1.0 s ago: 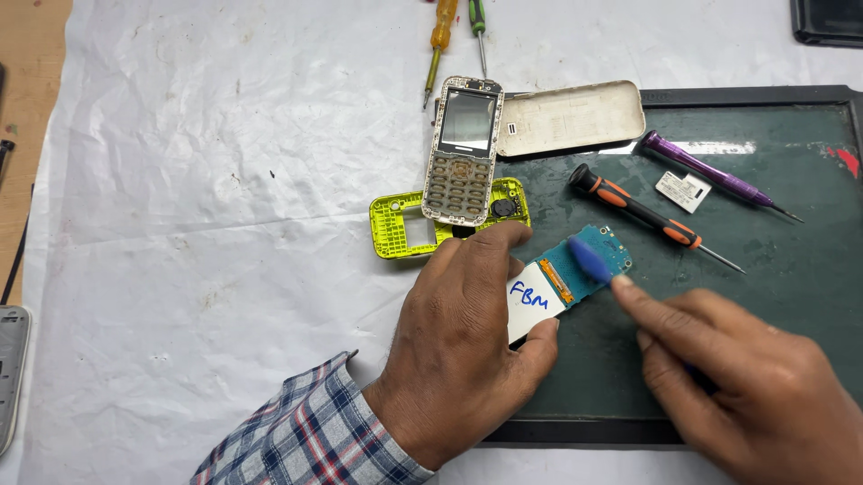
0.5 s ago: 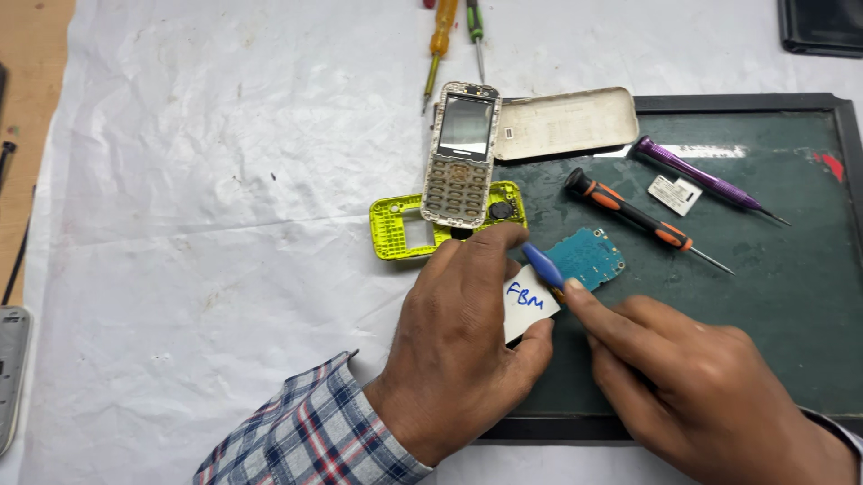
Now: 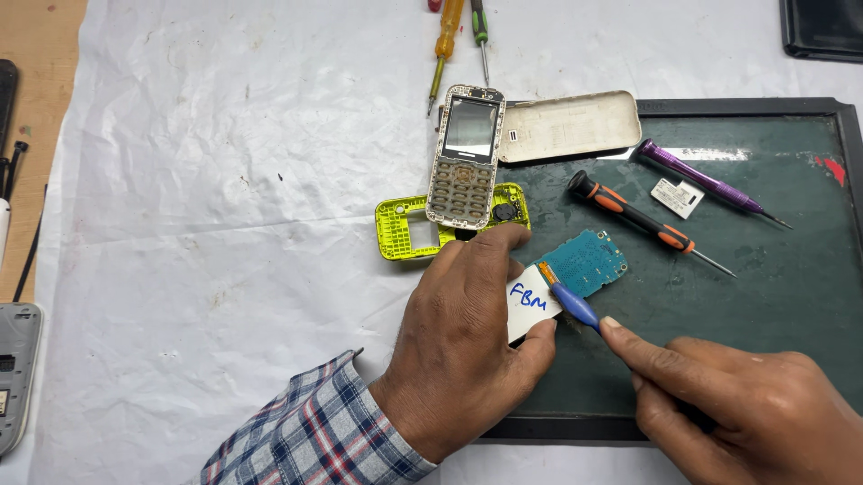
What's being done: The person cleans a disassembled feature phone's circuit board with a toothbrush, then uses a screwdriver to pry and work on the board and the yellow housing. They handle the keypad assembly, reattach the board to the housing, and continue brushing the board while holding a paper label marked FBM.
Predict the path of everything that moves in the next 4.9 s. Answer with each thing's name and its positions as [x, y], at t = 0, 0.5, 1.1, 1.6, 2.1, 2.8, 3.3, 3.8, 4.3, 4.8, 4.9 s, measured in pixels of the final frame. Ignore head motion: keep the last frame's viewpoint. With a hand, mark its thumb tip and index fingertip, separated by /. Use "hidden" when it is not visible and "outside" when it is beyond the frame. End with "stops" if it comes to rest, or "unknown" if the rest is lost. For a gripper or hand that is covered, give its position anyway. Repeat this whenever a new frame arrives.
blue toothbrush: [597, 325] [577, 282] [566, 305] [630, 275] [558, 305] [603, 251] [574, 323] [570, 309] [609, 253] [630, 292] [607, 308]
right hand: [648, 392]/[608, 322] [620, 353]/[589, 282] [614, 374]/[584, 302] [657, 350]/[636, 274] [603, 379]/[569, 308] [632, 321]/[610, 249] [621, 399]/[592, 322] [613, 381]/[584, 307] [638, 321]/[614, 248] [657, 373]/[637, 296] [643, 386]/[622, 312]

